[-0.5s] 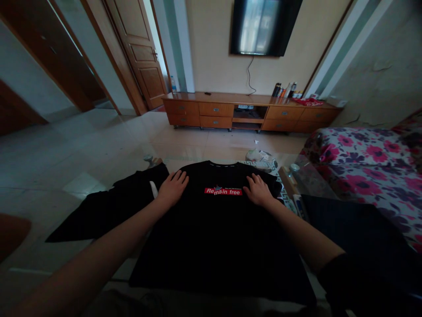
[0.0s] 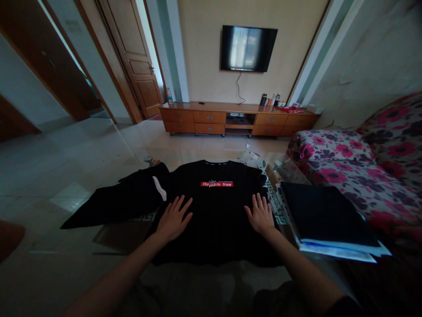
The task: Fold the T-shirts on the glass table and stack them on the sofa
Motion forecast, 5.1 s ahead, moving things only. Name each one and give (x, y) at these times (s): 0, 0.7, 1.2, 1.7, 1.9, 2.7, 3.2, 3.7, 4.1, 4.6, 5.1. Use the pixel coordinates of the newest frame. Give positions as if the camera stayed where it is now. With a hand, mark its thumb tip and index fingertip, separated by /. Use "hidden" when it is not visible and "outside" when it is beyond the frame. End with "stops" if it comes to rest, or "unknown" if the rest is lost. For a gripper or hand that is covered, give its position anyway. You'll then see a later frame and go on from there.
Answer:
left hand: (191, 214)/(193, 200) (164, 193)/(151, 191) (163, 188)/(157, 180) (188, 204)/(189, 191) (189, 206)/(188, 193) (172, 202)/(170, 204) (187, 201)/(187, 190) (188, 206)/(187, 196) (191, 208)/(191, 194) stops
right hand: (247, 207)/(254, 196) (245, 208)/(249, 201) (238, 210)/(239, 204) (238, 210)/(239, 204) (238, 210)/(239, 202) (238, 211)/(238, 200) (238, 213)/(238, 203) (268, 198)/(275, 199) (272, 200)/(278, 200) unknown

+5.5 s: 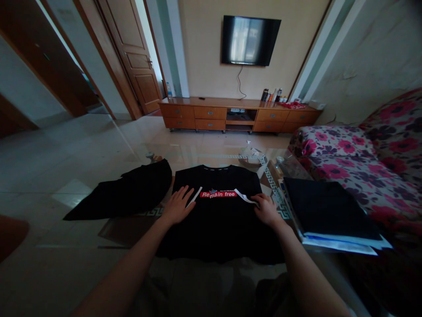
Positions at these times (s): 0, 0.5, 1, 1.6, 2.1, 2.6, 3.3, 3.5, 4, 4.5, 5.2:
black T-shirt with red 'Remain free' print: (219, 215) (219, 215) (218, 215) (218, 215) (218, 215) (220, 215) (218, 210) (218, 209) (218, 206) (218, 210) (218, 215)
right hand: (258, 207)/(251, 199) (261, 196)/(255, 193) (248, 205)/(244, 195) (244, 207)/(241, 196) (250, 202)/(250, 191) (253, 199)/(257, 188) (250, 205)/(254, 194) (248, 203)/(252, 192) unknown

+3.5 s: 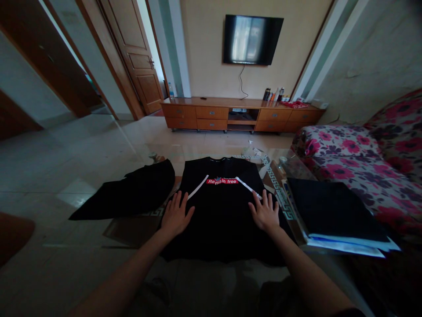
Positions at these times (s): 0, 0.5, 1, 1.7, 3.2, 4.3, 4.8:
black T-shirt with red 'Remain free' print: (222, 210) (221, 207) (221, 211) (222, 216) (222, 222) (223, 207) (223, 219)
left hand: (192, 208)/(187, 194) (192, 207)/(188, 194) (180, 217)/(178, 204) (168, 223)/(166, 226) (147, 247)/(162, 237) (160, 212)/(159, 209) unknown

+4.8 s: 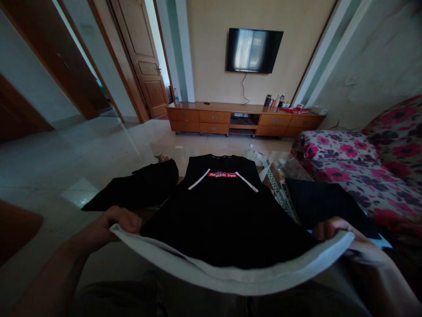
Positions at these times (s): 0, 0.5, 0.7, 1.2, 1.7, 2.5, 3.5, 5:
black T-shirt with red 'Remain free' print: (223, 209) (222, 221) (222, 211) (222, 205) (221, 204) (221, 202) (222, 196) (223, 204)

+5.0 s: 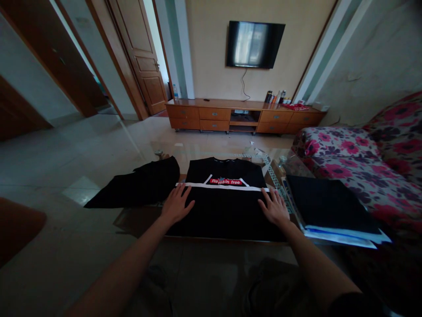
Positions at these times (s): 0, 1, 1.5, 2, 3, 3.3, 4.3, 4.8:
black T-shirt with red 'Remain free' print: (225, 201) (224, 205) (224, 205) (225, 206) (226, 205) (227, 218) stops
left hand: (193, 201)/(190, 188) (190, 208)/(188, 193) (189, 177)/(185, 171) (193, 168)/(188, 162) (176, 178)/(178, 175) (170, 213)/(176, 210) (190, 231)/(195, 230) (197, 216)/(198, 200)
right hand: (260, 200)/(264, 189) (262, 205)/(266, 193) (268, 179)/(273, 176) (257, 168)/(261, 166) (281, 182)/(280, 181) (286, 216)/(281, 212) (264, 233)/(262, 233) (271, 246)/(257, 218)

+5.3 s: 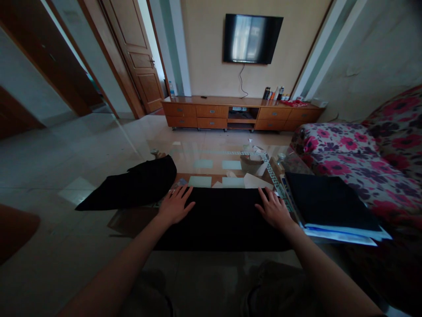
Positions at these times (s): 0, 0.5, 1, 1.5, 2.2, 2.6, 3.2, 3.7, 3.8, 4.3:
left hand: (194, 203)/(193, 189) (204, 199)/(199, 188) (217, 202)/(215, 189) (219, 203)/(214, 188) (193, 199)/(189, 186) (193, 198)/(195, 186) (211, 211)/(212, 195) (202, 206)/(202, 191) (196, 203)/(196, 189) (188, 200)/(184, 187)
right hand: (258, 203)/(260, 188) (244, 195)/(246, 183) (229, 198)/(234, 186) (225, 202)/(229, 189) (251, 198)/(255, 186) (253, 196)/(257, 186) (236, 207)/(240, 193) (245, 203)/(252, 190) (252, 199)/(261, 188) (259, 196)/(266, 186)

